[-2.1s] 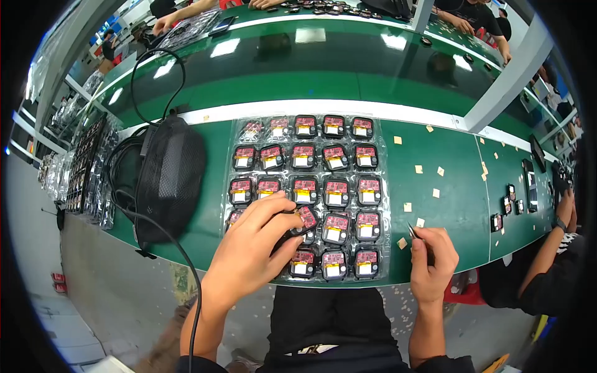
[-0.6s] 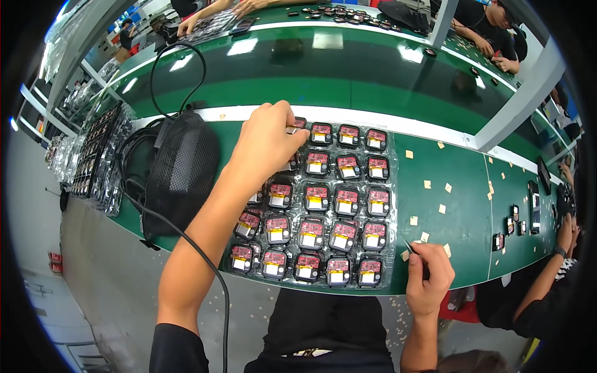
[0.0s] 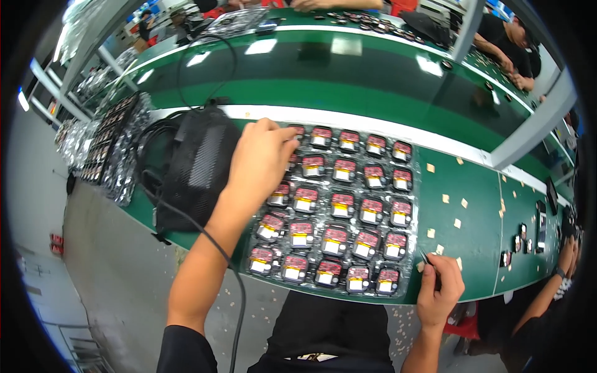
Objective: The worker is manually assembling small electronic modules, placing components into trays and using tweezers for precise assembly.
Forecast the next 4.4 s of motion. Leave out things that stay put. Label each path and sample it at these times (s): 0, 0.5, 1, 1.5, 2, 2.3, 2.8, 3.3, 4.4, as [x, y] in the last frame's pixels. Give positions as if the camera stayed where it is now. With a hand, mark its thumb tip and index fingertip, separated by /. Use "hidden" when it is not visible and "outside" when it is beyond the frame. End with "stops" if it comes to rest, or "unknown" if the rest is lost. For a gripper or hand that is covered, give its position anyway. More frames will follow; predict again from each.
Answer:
left hand: [294, 144]/[291, 133] [226, 244]/[229, 222] [81, 141]/[85, 137] unknown
right hand: [428, 265]/[431, 257] [435, 265]/[436, 257] [442, 262]/[443, 252] [445, 260]/[445, 251] [440, 263]/[440, 257] [439, 263]/[439, 255] [442, 261]/[442, 254] stops

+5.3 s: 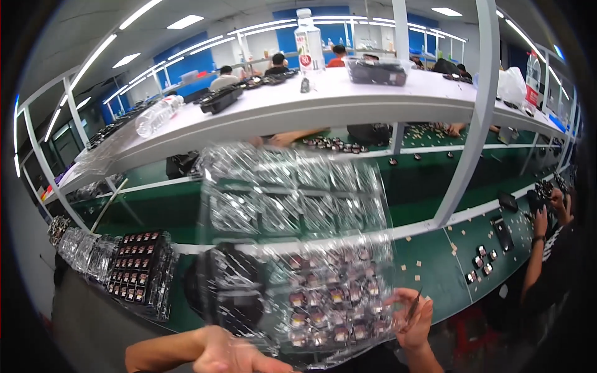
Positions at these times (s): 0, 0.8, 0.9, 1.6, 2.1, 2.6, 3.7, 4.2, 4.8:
metal tweezers: [413, 307] [407, 306] [404, 307] [476, 267] hidden hidden hidden hidden hidden
clear plastic water bottle: [159, 115] [159, 115] [159, 115] [159, 115] [159, 115] [159, 115] [172, 108] [138, 82] [117, 118]
clear plastic blister tray: [297, 250] [341, 296] [340, 299] [437, 220] [352, 303] [342, 297] stops
left hand: [291, 371]/outside [305, 351]/[314, 340] [302, 352]/[313, 341] [303, 327]/[306, 304] [310, 331]/[323, 315] [314, 346]/[326, 323] [177, 117]/[163, 105] [142, 98]/[132, 80] [124, 121]/[110, 111]
right hand: [429, 295]/[399, 291] [394, 310]/[398, 297] [393, 310]/[398, 299] [485, 275]/[487, 267] [412, 273]/[412, 278] [403, 293]/[393, 286] [398, 305]/[386, 302] [398, 306]/[388, 302] [398, 310]/[389, 306]

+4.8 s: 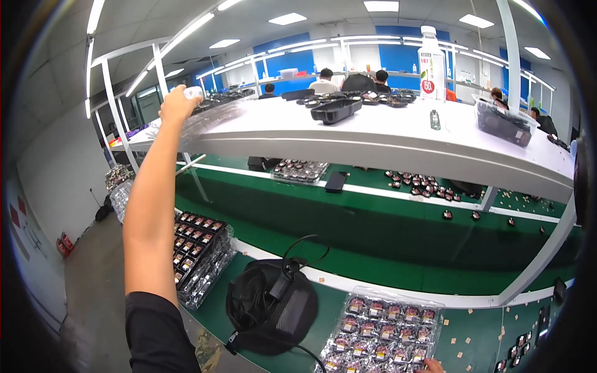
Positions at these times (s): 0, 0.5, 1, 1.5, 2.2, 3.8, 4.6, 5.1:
metal tweezers: hidden hidden outside outside [500, 360] outside outside outside
clear plastic water bottle: [191, 94] [214, 114] hidden hidden hidden hidden hidden hidden
black watch module with red circuit board: [500, 366] [500, 366] [500, 366] [498, 365] [496, 364] outside stops
left hand: [199, 99]/[184, 85] [150, 198]/[139, 178] outside unknown
right hand: outside/[420, 370] outside/[418, 366] outside/[419, 365] [494, 358]/[499, 343] [488, 367]/[502, 360] outside stops

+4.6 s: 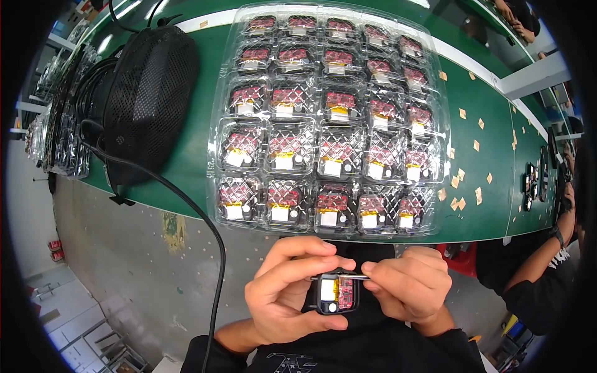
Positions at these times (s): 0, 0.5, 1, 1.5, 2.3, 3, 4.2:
metal tweezers: [349, 276] [353, 270] [351, 269] [362, 268] [370, 268] hidden hidden
black watch module with red circuit board: [337, 293] [338, 286] [335, 285] [347, 286] [308, 289] [240, 202] [229, 191]
left hand: [349, 324]/[334, 257] [351, 329]/[334, 251] [349, 317]/[334, 249] [360, 326]/[345, 250] [328, 320]/[300, 259] [262, 219]/[244, 212] [261, 229]/[227, 183]
right hand: [361, 281]/[365, 267] [359, 273]/[366, 260] [359, 272]/[365, 258] [368, 271]/[375, 256] [365, 271]/[372, 255] [445, 233]/[447, 227] [391, 237]/[399, 223]

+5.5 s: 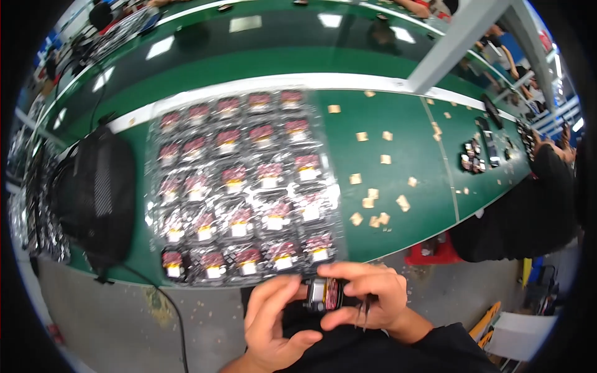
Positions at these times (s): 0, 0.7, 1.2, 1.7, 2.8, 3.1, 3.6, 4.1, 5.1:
metal tweezers: [364, 311] [331, 321] [322, 306] [277, 315] [281, 304] [282, 305] [278, 305] [283, 304] [266, 307]
black watch module with red circuit board: [324, 294] [271, 321] [275, 331] [245, 322] [250, 316] [256, 317] [269, 318] [264, 314] [252, 324]
left hand: [317, 335]/[295, 281] [277, 330]/[267, 323] [283, 363]/[266, 304] [287, 353]/[234, 310] [278, 358]/[239, 296] [291, 350]/[247, 300] [307, 338]/[263, 312] [302, 339]/[253, 306] [274, 364]/[238, 302]
right hand: [321, 325]/[346, 286] [286, 348]/[297, 307] [285, 323]/[279, 311] [276, 326]/[262, 303] [280, 309]/[278, 295] [277, 313]/[276, 297] [279, 310]/[280, 297] [276, 312]/[277, 297] [275, 308]/[274, 295]

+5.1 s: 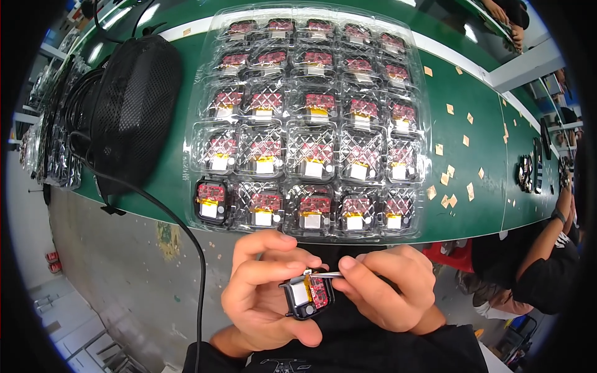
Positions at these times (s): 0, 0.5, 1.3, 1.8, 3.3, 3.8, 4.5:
metal tweezers: [326, 274] [329, 278] [326, 277] [326, 275] [389, 244] [397, 229] [396, 232]
black watch module with red circuit board: [309, 294] [314, 294] [312, 294] [308, 292] [248, 268] [262, 207] [260, 207]
left hand: [322, 347]/[297, 262] [324, 346]/[304, 262] [322, 346]/[306, 264] [315, 343]/[303, 260] [304, 309]/[222, 255] [291, 236]/[259, 225] [271, 231]/[263, 209]
right hand: [334, 276]/[345, 261] [337, 276]/[343, 265] [331, 279]/[341, 265] [331, 276]/[342, 263] [381, 250]/[395, 236] [395, 232]/[403, 221] [392, 233]/[401, 222]

